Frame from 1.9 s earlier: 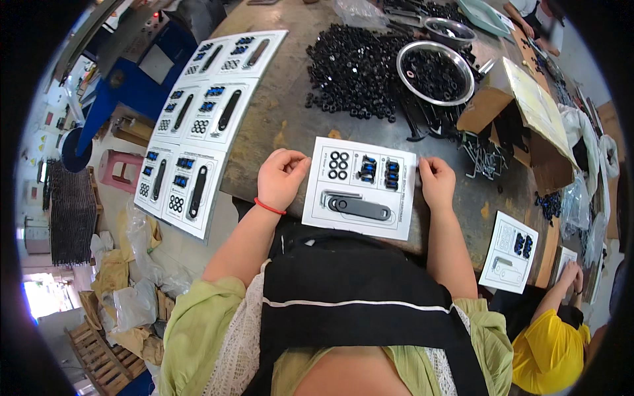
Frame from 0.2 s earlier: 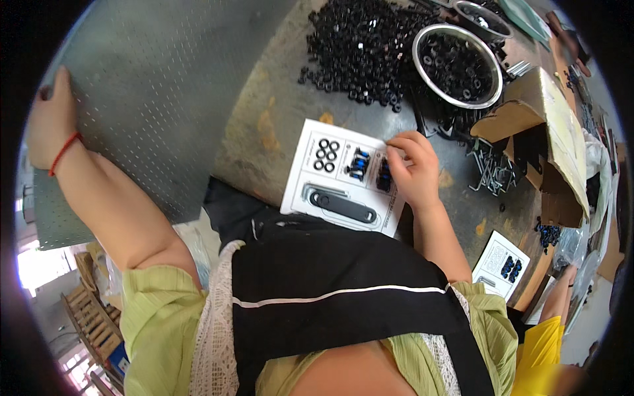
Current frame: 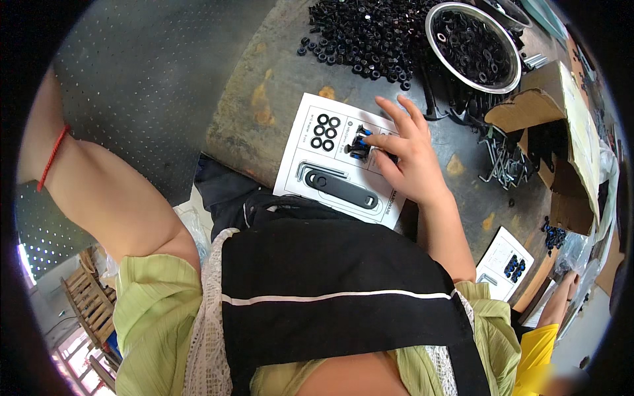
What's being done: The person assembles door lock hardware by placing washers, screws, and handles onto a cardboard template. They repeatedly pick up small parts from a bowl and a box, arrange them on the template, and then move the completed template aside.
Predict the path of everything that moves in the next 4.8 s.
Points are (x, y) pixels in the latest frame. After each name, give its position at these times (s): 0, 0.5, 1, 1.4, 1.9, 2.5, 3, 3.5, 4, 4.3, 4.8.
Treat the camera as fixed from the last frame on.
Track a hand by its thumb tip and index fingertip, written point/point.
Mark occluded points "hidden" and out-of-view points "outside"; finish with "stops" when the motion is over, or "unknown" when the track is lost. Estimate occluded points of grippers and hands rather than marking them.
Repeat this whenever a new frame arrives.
white template card with washers, screws and black plates: (342, 163) (342, 163) (342, 163) (342, 163) (342, 163) (342, 163) (342, 163) (342, 163) (342, 163) (331, 142) (325, 142)
perforated gray metal sheet: hidden hidden (127, 97) (139, 39) (107, 56) (124, 66) (173, 70) (210, 77) (172, 64) (238, 58) (238, 58)
right hand: (380, 153)/(372, 141) (373, 163)/(367, 151) (424, 118)/(419, 118) (423, 119)/(416, 118) (427, 114)/(421, 117) (436, 105)/(430, 108) (466, 111)/(458, 116) (462, 144)/(459, 150) (433, 190)/(444, 176) (366, 194)/(402, 174) (368, 189)/(387, 164)

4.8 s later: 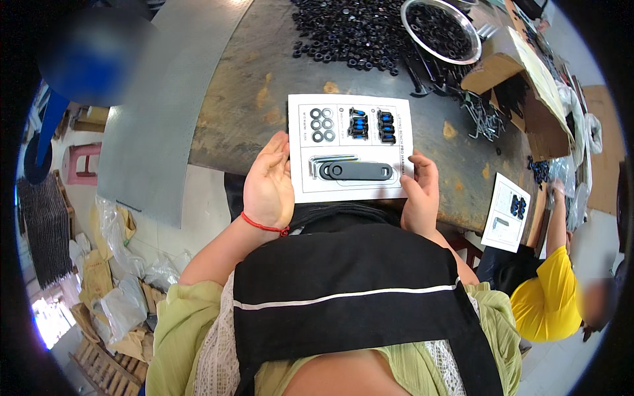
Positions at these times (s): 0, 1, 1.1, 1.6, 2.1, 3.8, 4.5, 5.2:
white template card with washers, screws and black plates: (351, 148) (303, 122) (300, 121) (300, 119) (293, 113) (202, 72) (195, 23) (195, 23)
left hand: (275, 152)/(285, 134) (287, 175)/(269, 156) (292, 174)/(272, 157) (317, 181)/(277, 165) (316, 171)/(271, 157) (349, 123)/(332, 88) (446, 235)/(464, 216) (396, 199)/(399, 177)
right hand: (403, 177)/(409, 156) (353, 102)/(347, 87) (347, 99)/(341, 84) (355, 109)/(351, 82) (377, 129)/(374, 107) (362, 226)/(362, 216) (493, 213)/(496, 206) (493, 164)/(493, 154)

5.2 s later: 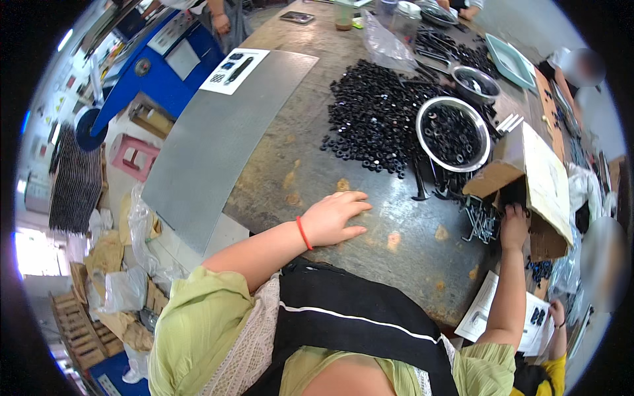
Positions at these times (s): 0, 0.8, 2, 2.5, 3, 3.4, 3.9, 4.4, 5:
white template card with screws and hex keys: (490, 309) (478, 263) (462, 258) (398, 214) (336, 175) stops
bunch of flat black handle plates: hidden hidden hidden hidden hidden hidden (510, 153) (511, 153) (495, 150)
left hand: (362, 231)/(369, 206) (390, 246)/(421, 227) (394, 279)/(431, 249) (336, 220)/(351, 199) (278, 178)/(286, 163) (267, 140)/(266, 126) (267, 141)/(264, 126) (268, 140)/(265, 125) (326, 142)/(335, 119)
right hand: (508, 218)/(509, 207) (508, 259)/(512, 258) (491, 307)/(493, 307) (438, 272)/(448, 266) (373, 228)/(381, 213) (499, 171)/(497, 157) (506, 168)/(505, 155) (505, 169)/(504, 158) (509, 155)/(509, 152)

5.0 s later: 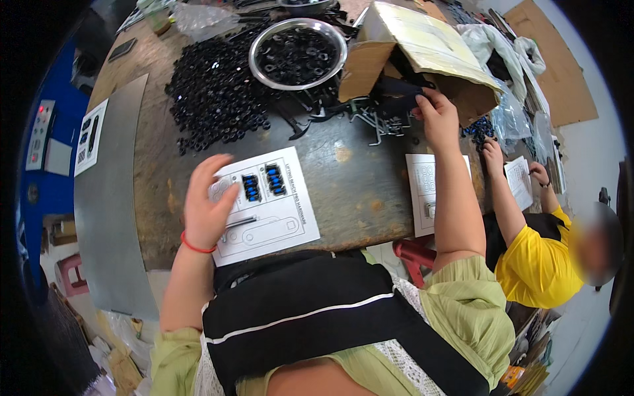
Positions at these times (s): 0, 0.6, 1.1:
bunch of flat black handle plates: (400, 97) (346, 116) (304, 151)
left hand: (232, 188)/(227, 159) (342, 131)/(329, 113) (304, 164)/(303, 163)
right hand: (417, 97)/(416, 92) (363, 109)/(361, 99) (315, 156)/(312, 154)

